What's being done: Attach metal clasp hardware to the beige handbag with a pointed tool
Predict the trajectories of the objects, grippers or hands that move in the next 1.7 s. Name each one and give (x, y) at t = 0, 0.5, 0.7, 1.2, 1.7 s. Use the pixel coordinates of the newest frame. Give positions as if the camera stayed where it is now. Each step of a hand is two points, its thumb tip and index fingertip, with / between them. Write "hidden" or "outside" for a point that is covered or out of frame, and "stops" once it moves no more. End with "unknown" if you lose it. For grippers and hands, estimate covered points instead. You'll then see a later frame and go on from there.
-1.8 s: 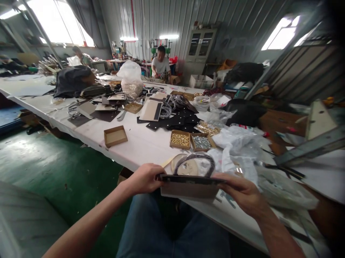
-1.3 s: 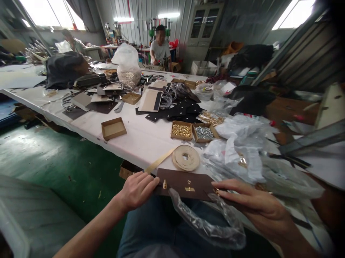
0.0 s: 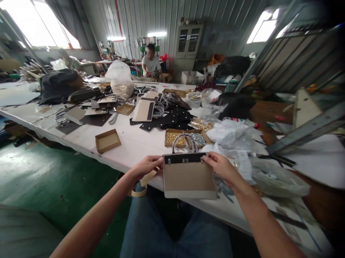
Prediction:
beige handbag panel with dark trim and handle: (189, 176) (189, 193) (194, 200) (205, 207) (196, 218)
left hand: (166, 159)/(165, 167) (171, 186)/(176, 185) (177, 207)/(184, 200) (169, 236)/(181, 215) (173, 238)/(175, 237)
right hand: (201, 156)/(203, 160) (209, 165)/(206, 162) (218, 171)/(217, 169) (220, 181)/(223, 183) (217, 184)/(220, 186)

